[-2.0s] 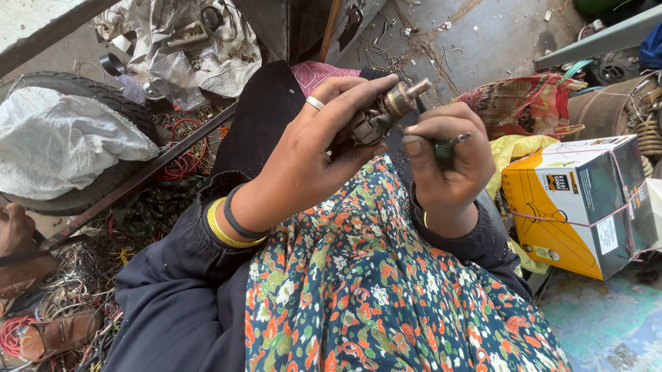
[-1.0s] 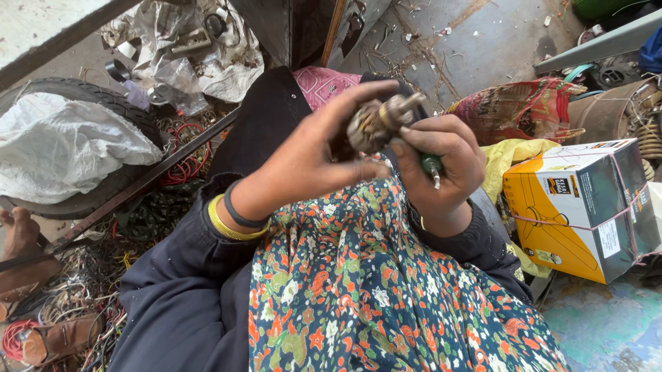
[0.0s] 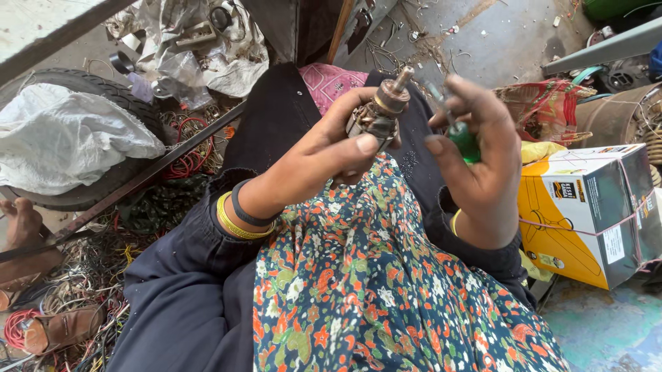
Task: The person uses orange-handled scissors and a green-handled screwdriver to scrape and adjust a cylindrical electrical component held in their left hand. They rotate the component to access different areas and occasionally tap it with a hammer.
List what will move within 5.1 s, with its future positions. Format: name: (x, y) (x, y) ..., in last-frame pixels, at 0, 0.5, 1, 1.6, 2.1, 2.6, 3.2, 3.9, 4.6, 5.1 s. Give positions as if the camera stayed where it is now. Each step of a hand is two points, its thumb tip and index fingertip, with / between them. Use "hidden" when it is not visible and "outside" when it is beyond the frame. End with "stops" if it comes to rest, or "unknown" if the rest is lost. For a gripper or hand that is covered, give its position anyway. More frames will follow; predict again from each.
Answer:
cylindrical motor armature: (378, 112) (366, 103) (378, 117) (385, 116) (379, 117) (399, 134) (381, 110) (371, 102) (374, 105) (387, 126)
small green-handled screwdriver: (458, 132) (456, 144) (397, 155) (436, 157) (433, 144) (451, 162) (449, 146) (448, 134) (424, 135) (440, 141)
left hand: (369, 143)/(389, 98) (388, 148)/(372, 80) (379, 151)/(386, 90) (395, 160)/(390, 94) (394, 153)/(384, 89) (398, 166)/(396, 112) (382, 151)/(384, 90) (348, 107)/(375, 79) (372, 139)/(374, 81) (395, 175)/(387, 100)
right hand: (427, 137)/(460, 79) (428, 140)/(443, 125) (397, 145)/(389, 122) (401, 132)/(416, 128) (396, 133)/(419, 114) (415, 146)/(430, 150) (406, 145)/(431, 116) (410, 132)/(438, 104) (394, 143)/(413, 114) (413, 144)/(432, 109)

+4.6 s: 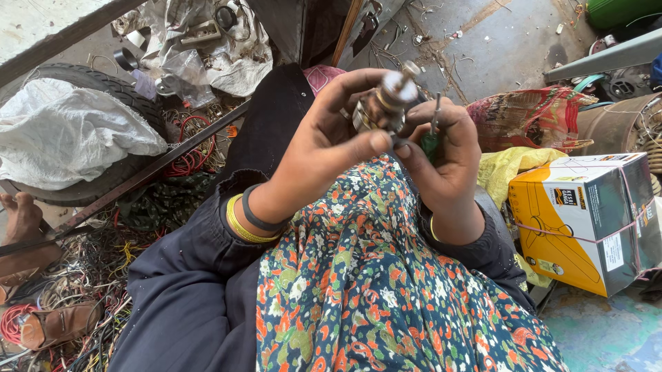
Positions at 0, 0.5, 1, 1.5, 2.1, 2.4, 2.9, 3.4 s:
cylindrical motor armature: (383, 105) (397, 127) (415, 140) (428, 137) (426, 136) (419, 129) outside hidden
small green-handled screwdriver: (431, 136) (447, 143) (476, 106) (486, 94) (491, 102) (485, 101) (431, 92) outside
left hand: (380, 139)/(383, 82) (403, 175)/(396, 101) (407, 191)/(409, 111) (408, 179)/(412, 119) (410, 179)/(410, 100) (402, 175)/(406, 111) (235, 56)/outside unknown
right hand: (401, 144)/(421, 115) (420, 146)/(440, 111) (447, 138)/(439, 110) (470, 132)/(447, 103) (469, 137)/(446, 102) (459, 135)/(444, 100) (418, 102)/(432, 51) outside

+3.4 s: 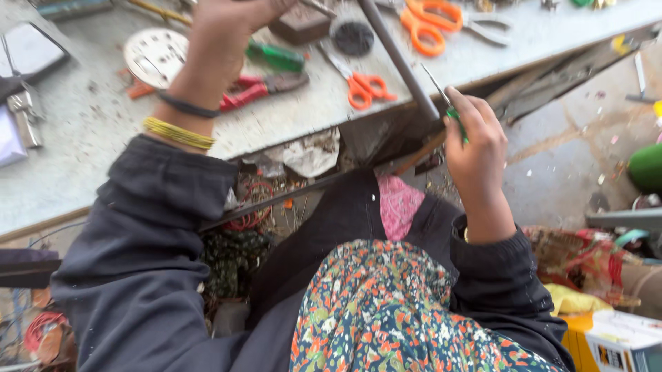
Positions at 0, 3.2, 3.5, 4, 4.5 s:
small green-handled screwdriver: (452, 112) hidden hidden (463, 57) (463, 57)
hammer with dark metal handle: (396, 54) (433, 32) (428, 25) (459, 9) (468, 12)
long screwdriver with green handle and yellow-wrapped shaft: (165, 13) hidden outside outside outside
right hand: (452, 119)/(452, 92) (449, 74)/(462, 45) (442, 72)/(456, 43) (463, 66)/(469, 40) (465, 68)/(474, 40)

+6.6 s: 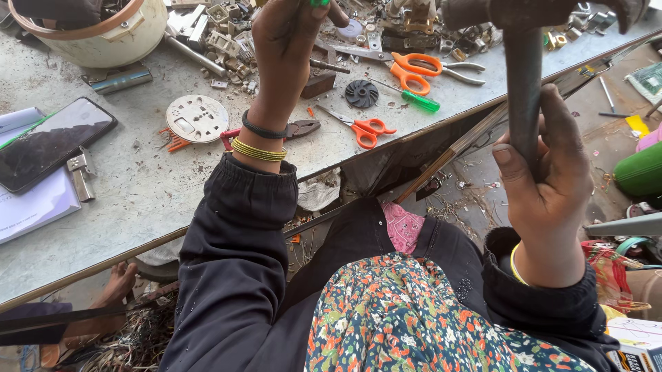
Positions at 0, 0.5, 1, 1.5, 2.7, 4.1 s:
hammer with dark metal handle: (522, 81) (614, 27) (574, 46) (575, 45) (599, 47) (534, 59)
long screwdriver with green handle and yellow-wrapped shaft: (318, 6) outside (315, 13) (309, 31) outside (311, 13)
left hand: (322, 5)/outside outside outside outside outside outside
right hand: (500, 150)/(550, 102) (572, 83)/(608, 19) (568, 91)/(588, 19) (569, 101)/(607, 25) (583, 100)/(642, 6) (531, 123)/(565, 62)

